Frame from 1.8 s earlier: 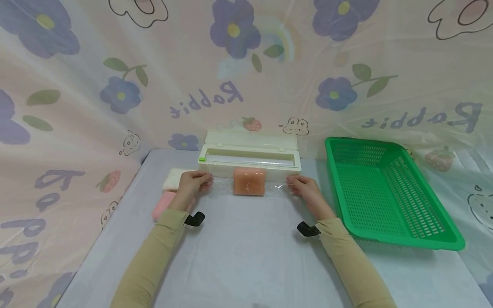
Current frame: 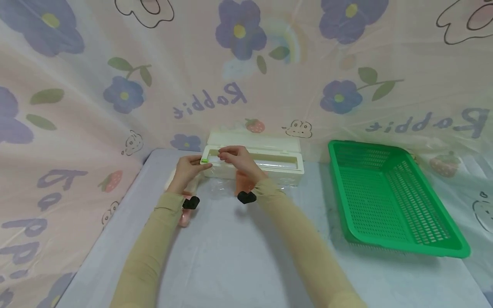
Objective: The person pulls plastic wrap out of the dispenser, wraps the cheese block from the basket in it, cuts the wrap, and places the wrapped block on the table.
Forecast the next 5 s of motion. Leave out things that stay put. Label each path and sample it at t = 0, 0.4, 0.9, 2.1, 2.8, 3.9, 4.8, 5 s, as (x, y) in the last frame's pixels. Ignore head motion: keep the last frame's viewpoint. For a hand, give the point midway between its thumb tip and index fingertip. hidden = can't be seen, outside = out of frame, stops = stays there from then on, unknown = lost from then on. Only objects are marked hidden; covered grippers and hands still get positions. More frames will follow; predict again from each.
green slide cutter tab: (205, 161) (205, 161) (204, 161) (205, 160) (209, 161) (232, 164) (250, 166) (251, 166)
right hand: (222, 152) (215, 155) (208, 157) (208, 158) (211, 160) (234, 164) (252, 166) (253, 166)

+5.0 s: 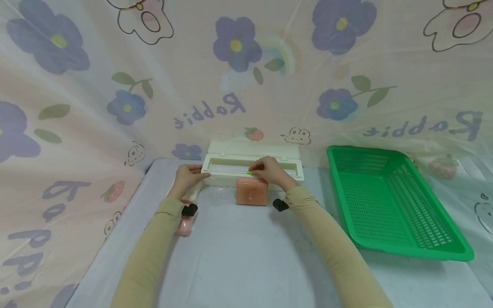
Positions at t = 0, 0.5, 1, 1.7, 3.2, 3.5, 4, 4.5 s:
green slide cutter tab: (250, 173) (253, 172) (254, 173) (278, 175) (295, 176) (299, 176) stops
right hand: (252, 173) (254, 173) (259, 173) (281, 175) (298, 176) (302, 177) (303, 177) (301, 167)

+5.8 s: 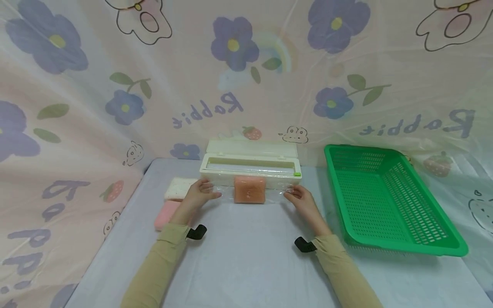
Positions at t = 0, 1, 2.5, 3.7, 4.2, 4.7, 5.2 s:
orange cheese block: (250, 190) (250, 197) (254, 210) (257, 215) stops
clear plastic wrap sheet: (250, 190) (251, 197) (254, 210) (258, 224) stops
left hand: (216, 187) (220, 193) (237, 224) (240, 209) (240, 211) (244, 208) (246, 209)
right hand: (289, 191) (287, 194) (265, 184) (275, 211) (281, 220) (273, 242) (259, 248)

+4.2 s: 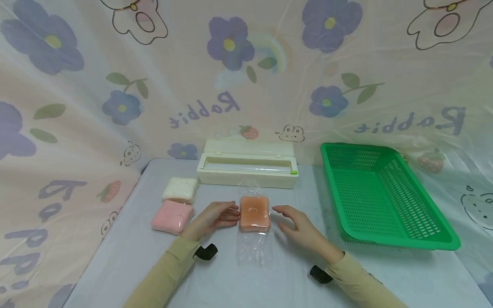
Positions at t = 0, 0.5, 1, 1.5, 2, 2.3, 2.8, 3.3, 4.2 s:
clear plastic wrap sheet: (255, 223) (254, 222) (254, 222) (252, 223) (252, 223) (253, 222) (254, 211) stops
right hand: (278, 217) (270, 239) (256, 245) (246, 253) (243, 264) (244, 260) (252, 234) (255, 214) (255, 236)

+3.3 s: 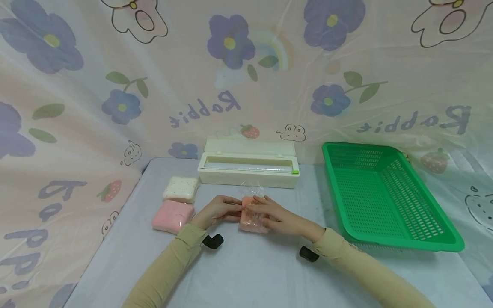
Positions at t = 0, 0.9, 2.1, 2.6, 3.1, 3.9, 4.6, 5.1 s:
left hand: (244, 208) (245, 208) (248, 225) (241, 197) (247, 201) (247, 207) stops
right hand: (255, 214) (256, 236) (279, 207) (264, 206) (242, 236) (251, 217) (261, 209) (253, 228)

